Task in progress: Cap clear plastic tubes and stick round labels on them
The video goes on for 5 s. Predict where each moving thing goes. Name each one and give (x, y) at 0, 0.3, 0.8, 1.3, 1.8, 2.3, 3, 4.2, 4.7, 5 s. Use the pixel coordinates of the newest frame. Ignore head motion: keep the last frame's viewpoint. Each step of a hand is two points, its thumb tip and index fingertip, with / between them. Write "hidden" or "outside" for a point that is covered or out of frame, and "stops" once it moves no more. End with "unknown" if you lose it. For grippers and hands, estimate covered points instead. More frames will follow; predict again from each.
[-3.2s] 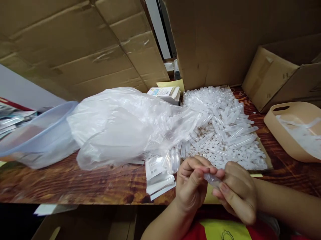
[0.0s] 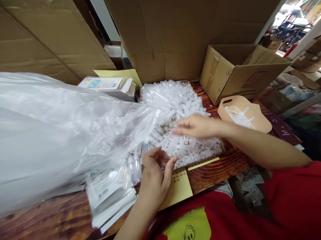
clear plastic tube: hidden hidden hidden (198, 137) (173, 165) (172, 166) (147, 160) (153, 160) (156, 161) (166, 161)
small clear tube cap: hidden hidden hidden hidden hidden hidden hidden hidden (165, 150) (178, 150)
left hand: (173, 161)/(161, 154) (172, 159)/(173, 160) (166, 159)/(169, 156) (163, 156)/(162, 152) (160, 165)/(157, 165) (159, 161)/(158, 167) (150, 157)/(148, 156) (157, 159)/(153, 159) (156, 165)/(154, 164) (164, 168)/(162, 165)
right hand: (171, 134)/(186, 135) (169, 93)/(184, 93) (208, 118)/(209, 116) (201, 138)/(201, 137) (180, 172)/(174, 168) (169, 169)/(167, 168) (174, 123)/(169, 128) (171, 124)/(166, 123) (165, 154)/(158, 155) (166, 159)/(175, 158)

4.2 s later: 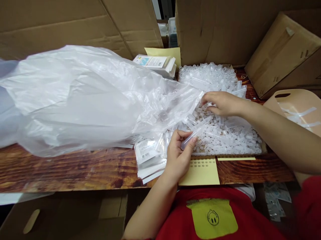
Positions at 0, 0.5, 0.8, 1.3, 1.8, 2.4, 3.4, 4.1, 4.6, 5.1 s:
clear plastic tube: (191, 137) (197, 139) (207, 141) (206, 144) (216, 136) hidden hidden hidden hidden hidden
clear plastic tube: hidden hidden hidden hidden hidden hidden (247, 134) (219, 144) (193, 138) (196, 133)
small clear tube cap: hidden (209, 131) (222, 134) (218, 138) hidden hidden hidden hidden hidden hidden
left hand: (195, 137)/(190, 137) (197, 142)/(191, 141) (204, 147)/(200, 145) (209, 146)/(200, 146) (209, 145)/(210, 140) (196, 143)/(201, 143) (208, 128)/(203, 129) (211, 134)/(208, 135) (190, 122)/(198, 126) (197, 138)/(194, 136)
right hand: (208, 108)/(202, 107) (208, 134)/(201, 133) (212, 139)/(215, 141) (214, 140)/(213, 142) (211, 128)/(224, 133) (226, 117)/(228, 113) (253, 136)/(253, 129) (224, 152)/(225, 160) (207, 134)/(204, 132) (204, 113)/(203, 113)

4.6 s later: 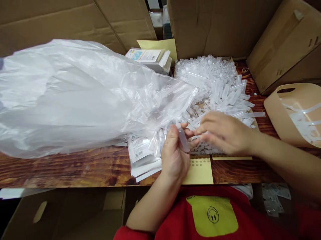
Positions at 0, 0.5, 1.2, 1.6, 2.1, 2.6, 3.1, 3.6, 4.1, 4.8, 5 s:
clear plastic tube: (183, 139) (188, 133) (187, 131) (192, 135) (198, 143) (199, 143) (209, 114) hidden hidden hidden hidden
clear plastic tube: hidden hidden hidden hidden hidden hidden hidden hidden (228, 118) (211, 136) (203, 144)
small clear tube cap: hidden hidden (203, 116) (204, 128) (212, 137) (214, 139) hidden hidden hidden hidden hidden
left hand: (178, 122)/(189, 126) (188, 139)/(186, 136) (186, 136)/(182, 136) (192, 138)/(186, 141) (197, 146)/(192, 147) (196, 147)/(189, 147) (195, 141)/(191, 139) (188, 141)/(191, 145) (194, 139)/(194, 139) (197, 140)/(197, 135) (192, 141)/(191, 136)
right hand: (198, 134)/(196, 132) (199, 111)/(199, 111) (204, 118)/(205, 117) (206, 132)/(204, 133) (207, 142)/(209, 144) (206, 147)/(206, 144) (213, 104)/(221, 111) (215, 79)/(227, 68) (228, 121)/(229, 120) (213, 140)/(210, 136) (212, 151)/(206, 146)

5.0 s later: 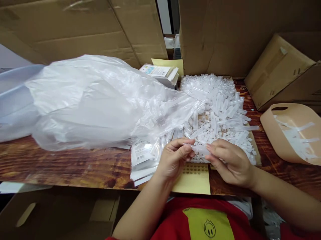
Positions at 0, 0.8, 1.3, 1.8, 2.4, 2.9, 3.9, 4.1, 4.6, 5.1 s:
clear plastic tube: (202, 150) (195, 149) (179, 136) (181, 141) (188, 140) (197, 143) (204, 156) (208, 154) (218, 97) hidden
small clear tube cap: hidden hidden hidden hidden (211, 117) (205, 139) hidden hidden hidden hidden
left hand: (192, 147)/(192, 143) (183, 138)/(186, 136) (187, 142)/(192, 130) (181, 141)/(183, 127) (188, 144)/(187, 142) (193, 148)/(194, 144) (200, 158)/(201, 157) (202, 160)/(202, 161) (191, 147)/(191, 150) (185, 148)/(191, 151)
right hand: (210, 158)/(205, 151) (201, 156)/(196, 146) (216, 144)/(219, 137) (204, 124)/(203, 126) (207, 116)/(213, 117) (204, 143)/(201, 138) (208, 153)/(212, 157) (211, 155)/(212, 160) (215, 98)/(232, 101) (230, 112)/(238, 106)

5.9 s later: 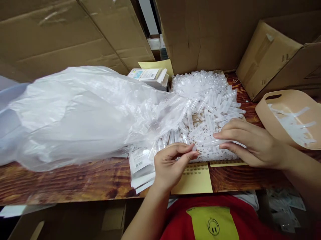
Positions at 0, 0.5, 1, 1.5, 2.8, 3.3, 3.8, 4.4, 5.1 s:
clear plastic tube: (217, 142) (209, 157) (194, 158) hidden (196, 150) (200, 153) (203, 157) hidden hidden
left hand: (196, 151)/(195, 149) (190, 153)/(194, 155) (184, 149)/(192, 151) unknown
right hand: (221, 148)/(211, 145) (208, 160)/(204, 155) (196, 168)/(192, 160) (199, 120)/(196, 121) (201, 150)/(199, 141) (205, 155)/(213, 153) (205, 156)/(210, 157) (197, 83)/(213, 88) (234, 124)/(232, 126)

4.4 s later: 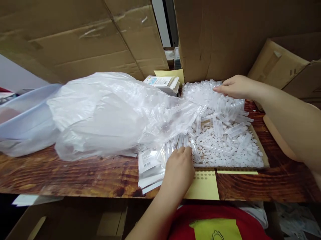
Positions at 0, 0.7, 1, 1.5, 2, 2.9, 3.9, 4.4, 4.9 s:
clear plastic tube: hidden (230, 128) (236, 131) (228, 146) (223, 158) (193, 156) (202, 147) (203, 148) (203, 153)
small clear tube cap: hidden hidden hidden hidden hidden hidden (213, 136) (212, 137) (212, 147)
left hand: (186, 156)/(190, 160) (192, 154)/(197, 154) (191, 155)/(196, 155) (205, 150)/(209, 145) (209, 159)/(212, 152) (185, 139)/(194, 143) (202, 151)/(199, 149) (204, 152)/(201, 152) (206, 157)/(202, 155)
right hand: (208, 92)/(222, 97) (242, 131)/(239, 134) (240, 132)/(238, 129) (229, 149)/(226, 144) (227, 165)/(229, 164) (214, 155)/(212, 157) (213, 140)/(213, 134) (216, 138)/(210, 138) (213, 148)/(211, 148)

